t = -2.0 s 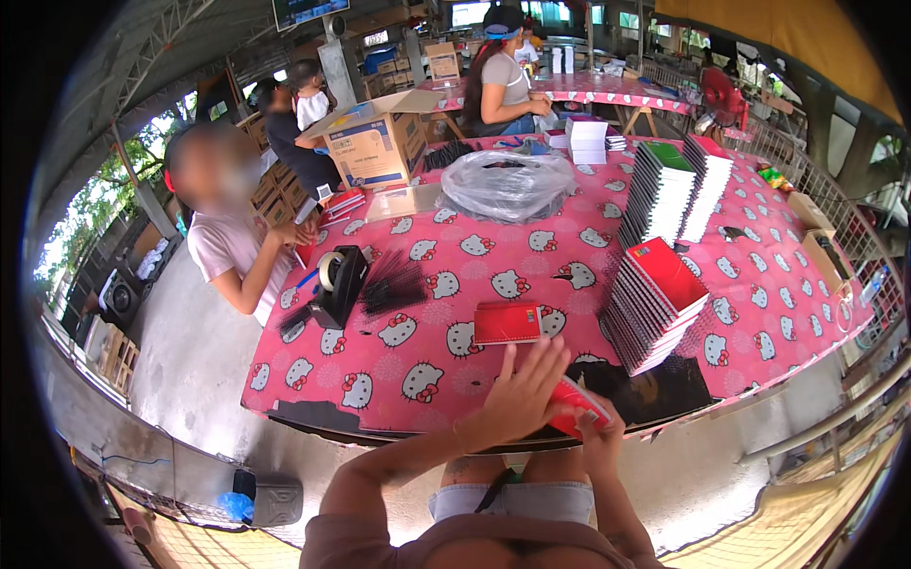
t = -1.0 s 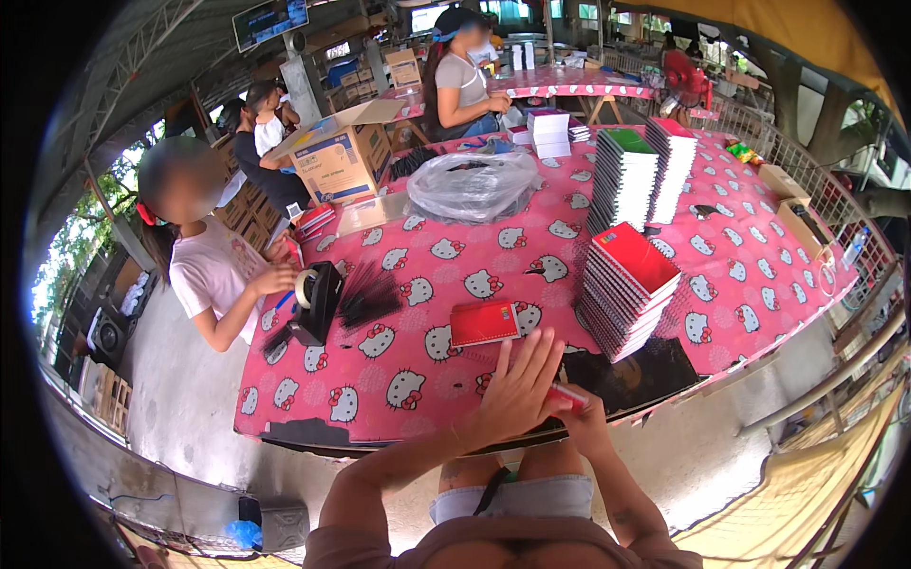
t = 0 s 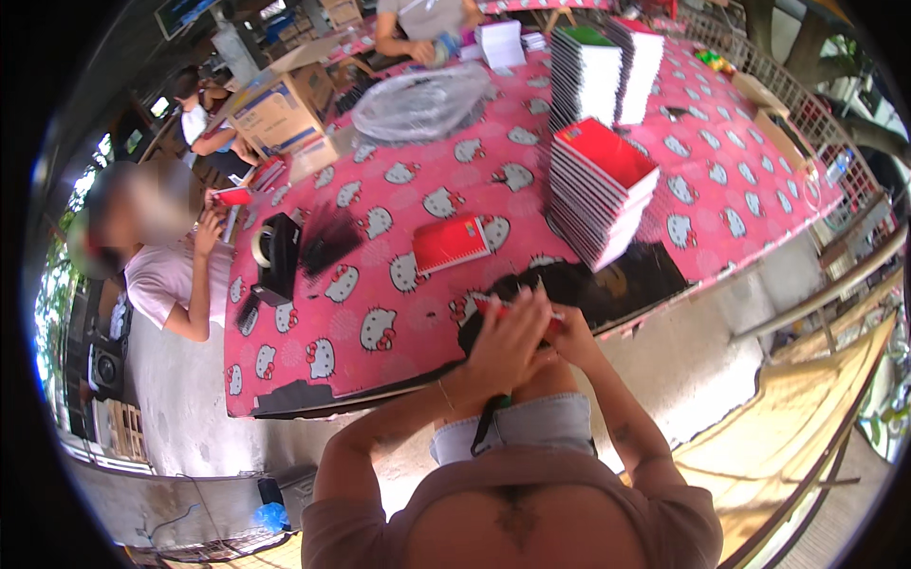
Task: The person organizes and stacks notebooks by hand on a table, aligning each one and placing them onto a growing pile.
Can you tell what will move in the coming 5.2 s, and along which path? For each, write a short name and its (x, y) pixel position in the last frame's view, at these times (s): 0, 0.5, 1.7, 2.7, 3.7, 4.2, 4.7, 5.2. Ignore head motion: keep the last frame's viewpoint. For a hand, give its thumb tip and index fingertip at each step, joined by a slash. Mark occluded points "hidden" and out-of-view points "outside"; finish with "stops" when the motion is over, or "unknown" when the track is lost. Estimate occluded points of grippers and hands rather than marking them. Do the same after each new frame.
red spiral notebook: (521, 314) (542, 322) (540, 307) (610, 154) stops
red spiral notebook: (451, 242) (451, 242) (451, 242) (446, 236) (531, 309) (526, 310) (515, 305) (516, 304)
left hand: (552, 349)/(544, 303) (541, 320)/(539, 311) (524, 304)/(536, 295) (451, 268)/(456, 250) (340, 248)/(334, 240) (338, 228)/(331, 222) (456, 309)/(456, 294) (460, 307)/(458, 295)
right hand: (532, 327)/(530, 310) (528, 328)/(529, 316) (563, 301)/(569, 287) (662, 268)/(663, 250) (542, 313)/(553, 293) (537, 315)/(537, 301) (528, 312)/(520, 296) (528, 312)/(522, 295)

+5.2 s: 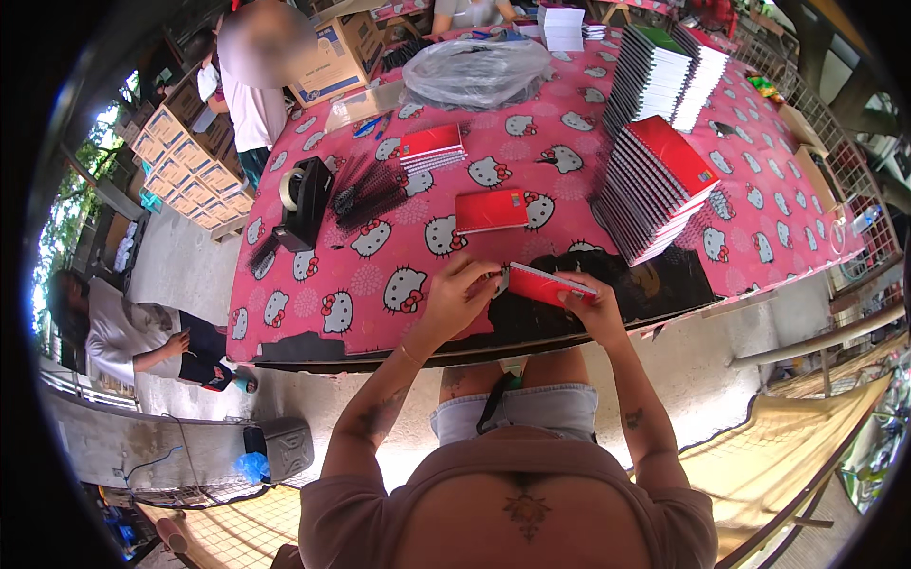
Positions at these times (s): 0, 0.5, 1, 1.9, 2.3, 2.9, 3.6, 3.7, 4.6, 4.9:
red spiral notebook: (549, 286) (548, 288) (549, 292) (578, 293) (579, 284) (581, 293) (560, 287) (572, 293) (573, 298) (574, 301)
black spiral coil: (487, 270) (491, 271) hidden hidden hidden hidden (531, 260) (524, 258) hidden hidden
left hand: (495, 279)/(495, 267) (504, 276)/(502, 264) (524, 287)/(519, 247) (581, 312)/(568, 246) (586, 347)/(589, 282) (586, 320)/(572, 261) (581, 338)/(573, 277) (583, 333)/(574, 271) (574, 299)/(580, 277) (576, 300)/(580, 285)
right hand: (560, 295)/(556, 278) (559, 296)/(554, 280) (561, 297)/(558, 280) (581, 292)/(578, 275) (592, 296)/(587, 276) (572, 299)/(565, 278) (566, 299)/(562, 286) (567, 299)/(561, 287) (560, 308)/(563, 292) (589, 310)/(589, 289)

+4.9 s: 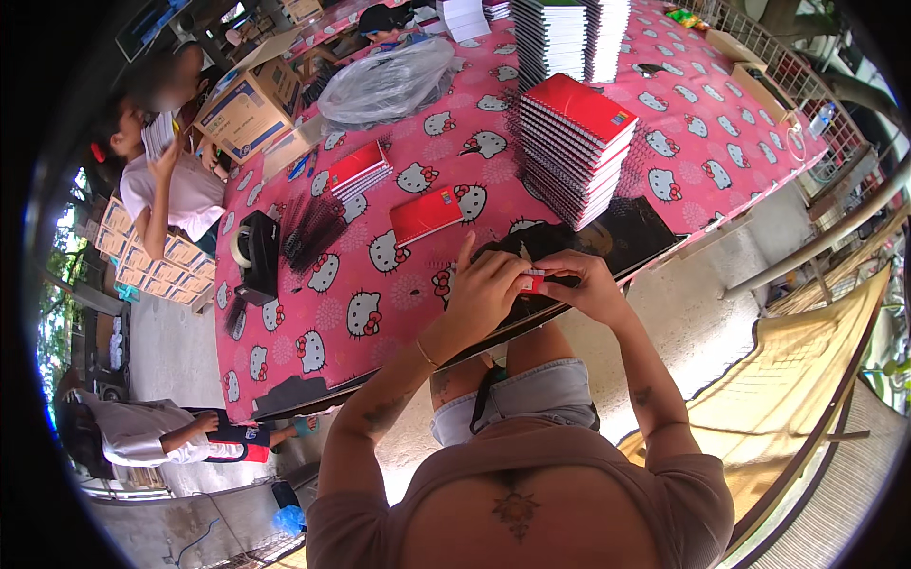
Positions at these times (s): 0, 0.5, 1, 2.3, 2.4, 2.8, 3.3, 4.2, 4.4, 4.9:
red spiral notebook: (524, 282) (527, 285) (576, 150) (581, 102) stops
small stack of red notebooks: (360, 168) (360, 168) (360, 168) (358, 170) (364, 169) (374, 146) (547, 260) (550, 267) (542, 262) (548, 268)
red spiral notebook: hidden hidden hidden hidden hidden hidden hidden (670, 275) (524, 319) (546, 285)
left hand: (527, 281)/(526, 264) (527, 282)/(528, 266) (583, 121)/(584, 68) (340, 153)/(357, 153) (359, 153)/(364, 158) (370, 139)/(357, 131) (529, 285)/(530, 238) (530, 282)/(535, 235) (530, 277)/(535, 248) (513, 286)/(530, 237)
right hand: (543, 287)/(538, 266) (549, 277)/(548, 273) (595, 176)/(611, 119) (378, 164)/(375, 181) (377, 163)/(373, 177) (385, 139)/(380, 142) (541, 290)/(576, 246) (656, 293)/(671, 271) (569, 313)/(544, 286) (564, 297)/(586, 286)

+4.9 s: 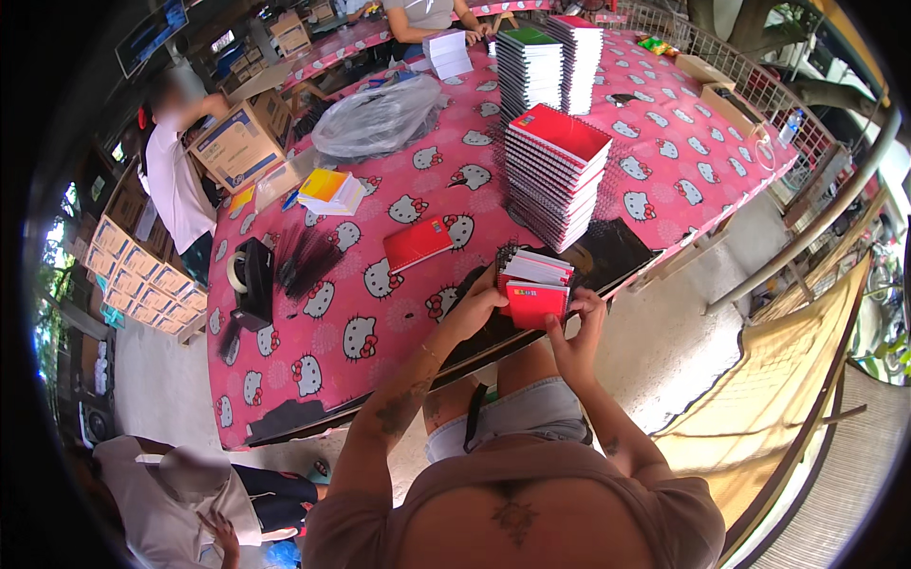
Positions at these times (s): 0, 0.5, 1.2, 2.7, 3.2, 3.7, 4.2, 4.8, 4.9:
red spiral notebook: (419, 243) (419, 243) (419, 243) (510, 293) (487, 295) (483, 298) (480, 300) (488, 310) (491, 306)
small stack of red notebooks: (537, 289) (550, 288) (569, 112) stops
red spiral notebook: (535, 304) (547, 299) (570, 103) stops
black spiral coil: hidden hidden hidden hidden hidden (412, 296) (420, 299) (458, 289) (465, 287)
left hand: (505, 306)/(519, 261) (532, 313)/(531, 274) (559, 111)/(544, 133) (488, 292)/(496, 278) (346, 266)/(339, 259) (420, 296)/(418, 285) (429, 305)/(424, 289) (462, 304)/(455, 281) (473, 303)/(450, 266)
right hand: (553, 315)/(573, 303) (540, 313)/(570, 279) (565, 99)/(572, 116) (500, 296)/(504, 263) (494, 299)/(490, 287) (488, 303)/(480, 289) (488, 304)/(479, 291) (501, 311)/(492, 297) (497, 305)/(490, 289)

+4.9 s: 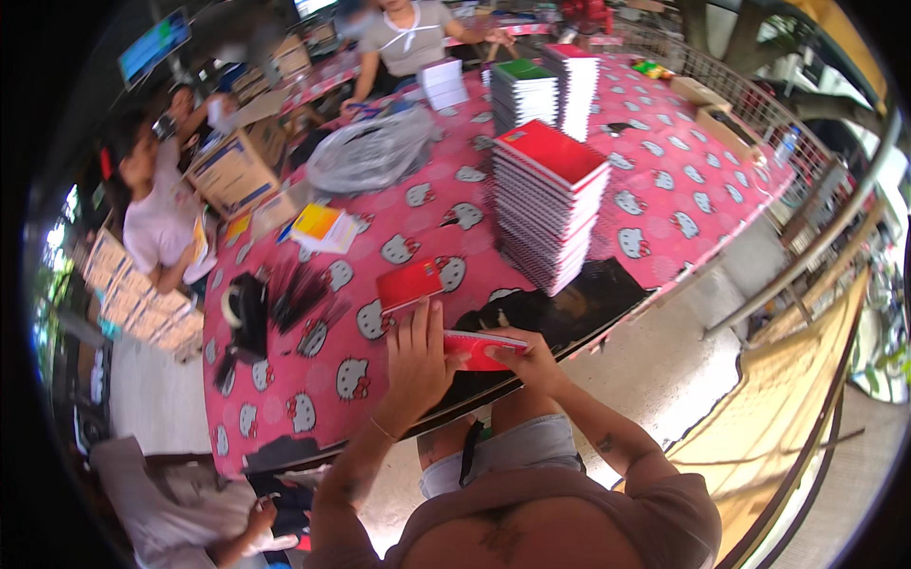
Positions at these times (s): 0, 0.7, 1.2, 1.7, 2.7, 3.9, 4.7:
red spiral notebook: (483, 350) (513, 340) (511, 337) (513, 340) (526, 342) (564, 151) (564, 151)
red spiral notebook: (410, 283) (410, 283) (410, 283) (410, 283) (410, 283) (410, 283) (458, 350)
black spiral coil: (456, 333) (504, 321) (503, 324) (495, 327) hidden hidden hidden
left hand: (464, 349)/(441, 313) (511, 366)/(486, 315) (531, 373)/(510, 325) (534, 374)/(515, 321) (530, 339)/(529, 329) (513, 178)/(527, 154) (388, 320)/(382, 301)
right hand: (488, 351)/(481, 334) (518, 341)/(512, 325) (521, 345)/(516, 325) (516, 350)/(512, 334) (548, 341)/(542, 330) (649, 172)/(644, 155) (495, 354)/(485, 343)

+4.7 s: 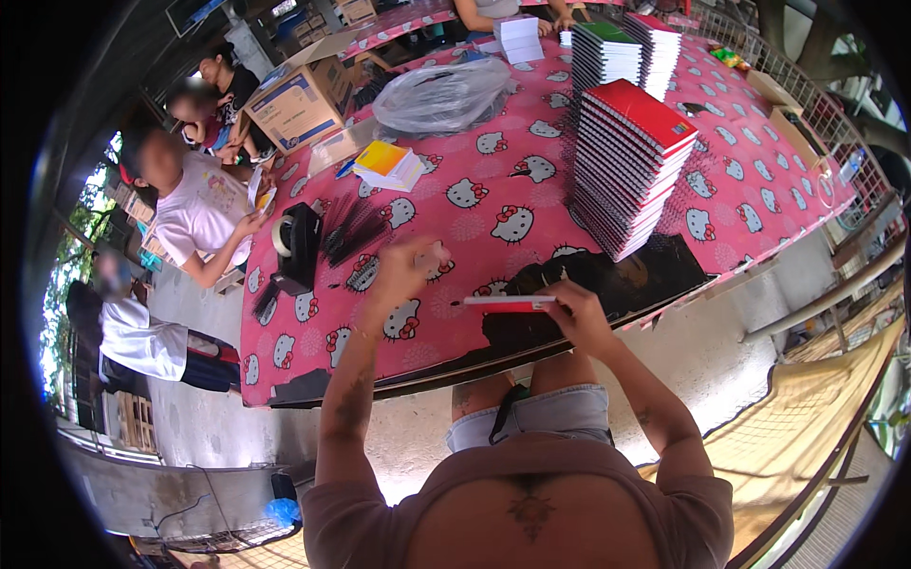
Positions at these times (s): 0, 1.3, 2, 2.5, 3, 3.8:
red spiral notebook: (508, 303) (506, 300) (517, 312) (528, 304) (537, 312) (548, 309)
black spiral coil: hidden (450, 287) (472, 298) (489, 271) (520, 285) hidden
left hand: (441, 265)/(435, 245) (458, 297)/(455, 283) (479, 308)/(479, 294) (516, 325)/(488, 279) (527, 290)/(501, 234) (546, 291)/(523, 231)
right hand: (546, 311)/(538, 299) (526, 301)/(517, 289) (536, 312)/(526, 300) (543, 308)/(538, 291) (547, 314)/(541, 293) (543, 312)/(533, 295)

